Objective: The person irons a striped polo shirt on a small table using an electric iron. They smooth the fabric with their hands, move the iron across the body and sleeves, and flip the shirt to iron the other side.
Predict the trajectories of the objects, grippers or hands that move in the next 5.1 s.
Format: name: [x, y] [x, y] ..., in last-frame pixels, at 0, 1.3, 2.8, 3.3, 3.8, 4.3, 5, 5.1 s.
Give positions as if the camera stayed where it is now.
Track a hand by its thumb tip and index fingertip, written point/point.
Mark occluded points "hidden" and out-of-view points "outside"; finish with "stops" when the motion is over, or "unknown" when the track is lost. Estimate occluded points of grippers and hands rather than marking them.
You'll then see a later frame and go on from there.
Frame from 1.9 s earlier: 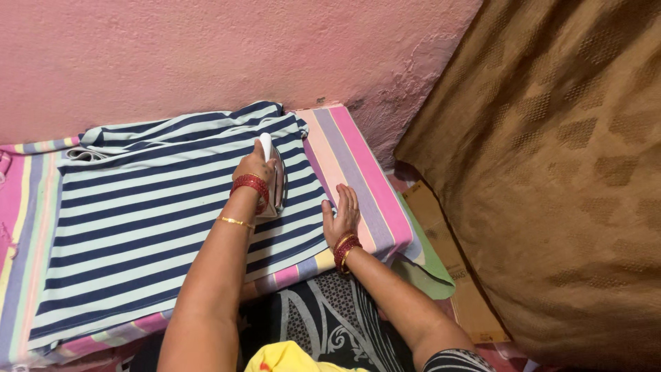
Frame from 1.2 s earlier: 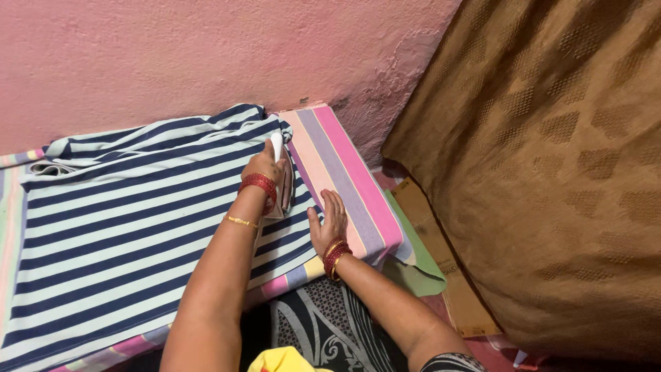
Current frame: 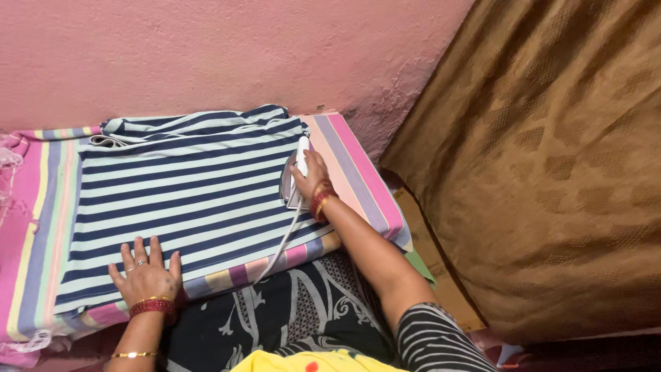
white electric iron: [296, 174] [309, 188] [305, 188] [308, 206] [305, 194] [291, 201] [284, 188] [282, 183]
left hand: [176, 254]/[152, 238] [172, 259]/[151, 242] [295, 267]/[294, 263] [111, 281]/[96, 272] [107, 283]/[88, 268] [113, 279]/[84, 264] [138, 283]/[123, 264] [137, 285]/[123, 265]
right hand: [293, 168]/[308, 150] [317, 191]/[315, 159] [317, 189]/[306, 154] [324, 208]/[299, 176] [318, 197]/[299, 162] [299, 202]/[288, 166] [287, 185]/[293, 156] [286, 180]/[293, 151]

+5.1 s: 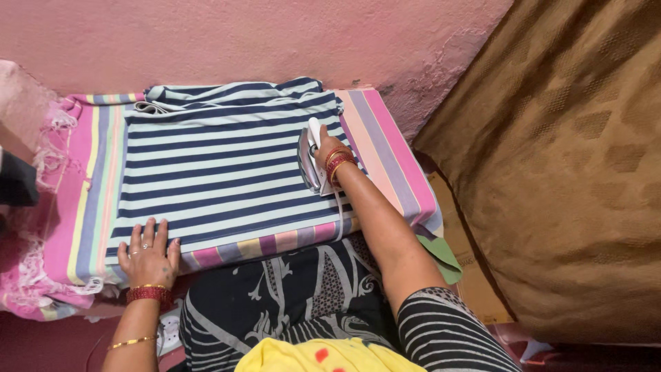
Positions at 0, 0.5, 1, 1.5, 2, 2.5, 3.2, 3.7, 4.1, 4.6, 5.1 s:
white electric iron: [314, 156] [304, 168] [291, 158] [267, 156] [251, 158] [234, 165] [206, 166] [190, 150] [171, 161] [153, 163] [143, 198]
left hand: [176, 242]/[164, 222] [178, 240]/[166, 220] [176, 242]/[166, 221] [175, 241]/[164, 219] [177, 241]/[165, 220] [169, 240]/[150, 221] [137, 247]/[105, 233] [137, 247]/[106, 231] [139, 248]/[107, 231] [140, 250]/[104, 233] [136, 248]/[111, 237]
right hand: [318, 153]/[327, 123] [313, 166]/[310, 132] [296, 157]/[295, 123] [271, 151]/[270, 117] [255, 154]/[252, 122] [241, 160]/[228, 128] [214, 162]/[198, 130] [191, 148]/[182, 114] [177, 159]/[159, 125] [154, 159]/[138, 125] [147, 193]/[123, 159]

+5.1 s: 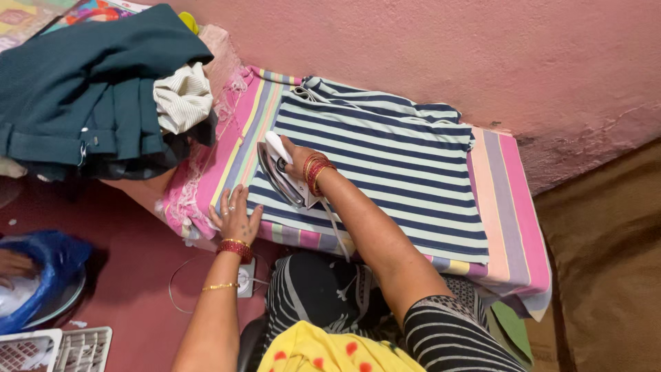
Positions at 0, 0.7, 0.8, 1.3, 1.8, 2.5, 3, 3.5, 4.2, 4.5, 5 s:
white electric iron: [283, 170] [274, 204] [273, 207] [272, 215] [328, 195] [301, 188] [335, 205] [378, 218] [431, 226] [445, 225] [456, 252]
left hand: [260, 208]/[246, 191] [227, 199]/[230, 189] [225, 199]/[228, 189] [217, 194]/[214, 182] [263, 204]/[265, 188] [256, 207]/[260, 185] [302, 216]/[296, 193] [299, 220]/[295, 196] stops
right hand: [288, 168]/[283, 134] [284, 203]/[266, 169] [283, 206]/[262, 172] [284, 215]/[264, 181] [336, 197]/[332, 160] [301, 180]/[320, 155] [339, 201]/[355, 186] [389, 216]/[408, 200] [447, 227]/[467, 215] [462, 225]/[485, 215] [474, 254]/[488, 244]

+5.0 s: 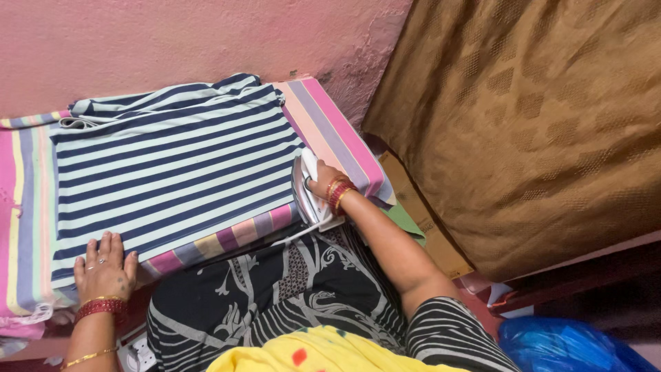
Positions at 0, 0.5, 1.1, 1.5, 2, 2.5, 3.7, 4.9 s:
white electric iron: [309, 188] [364, 121] [340, 137] [317, 140] [346, 129] stops
navy striped polo shirt: [183, 176] [183, 176] [183, 176] [183, 176] [183, 176] [173, 166] [178, 174] [216, 224]
left hand: [134, 253]/[115, 233] [130, 254]/[110, 232] [125, 250]/[100, 231] [113, 253]/[89, 234] [102, 245]/[77, 232] [59, 269]/[47, 256] outside [97, 302]/[71, 300]
right hand: [311, 182]/[319, 168] [362, 135]/[369, 119] [344, 148]/[344, 138] [329, 156]/[331, 147] [321, 157]/[326, 147] [301, 176]/[311, 157] [354, 149]/[348, 135] [336, 216]/[344, 210]

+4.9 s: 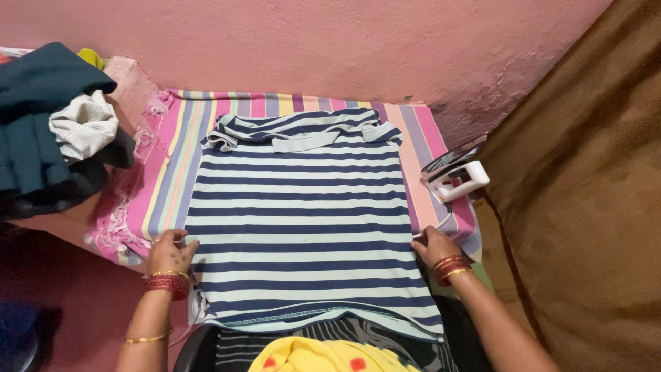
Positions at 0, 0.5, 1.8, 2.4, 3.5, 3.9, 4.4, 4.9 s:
navy striped polo shirt: [304, 215] [307, 216] [303, 214] [293, 193] stops
left hand: [197, 245]/[181, 237] [202, 242]/[188, 237] [279, 162]/[265, 146] [251, 117]/[234, 103] [255, 133]/[255, 120] [265, 110]/[254, 99] [240, 145]/[224, 130] [217, 198]/[206, 182]
right hand: [411, 247]/[421, 243] [405, 243]/[404, 236] [330, 166]/[335, 150] [331, 116]/[346, 100] [338, 132]/[344, 119] [345, 112]/[357, 100] [361, 141]/[378, 126] [383, 188]/[397, 171]

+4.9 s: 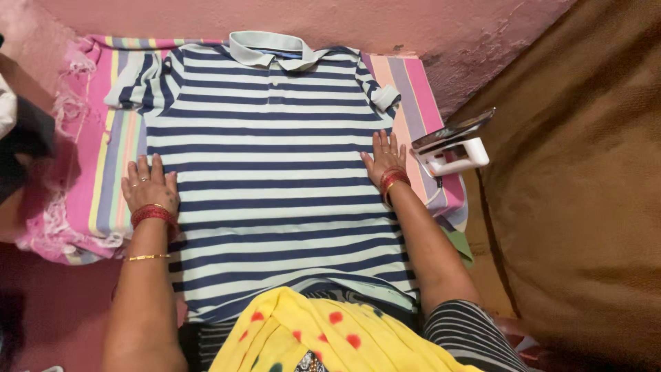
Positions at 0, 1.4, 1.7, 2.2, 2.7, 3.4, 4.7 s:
left hand: [171, 173]/[154, 155] [141, 207]/[137, 208] [155, 232]/[145, 236] [245, 180]/[233, 154] [256, 108]/[234, 84] [234, 78]/[216, 57] [190, 180]/[158, 163]
right hand: [364, 153]/[378, 133] [408, 195]/[402, 191] [404, 215]/[400, 214] [332, 183]/[336, 159] [309, 102]/[317, 82] [315, 81]/[328, 61] [368, 168]/[389, 146]

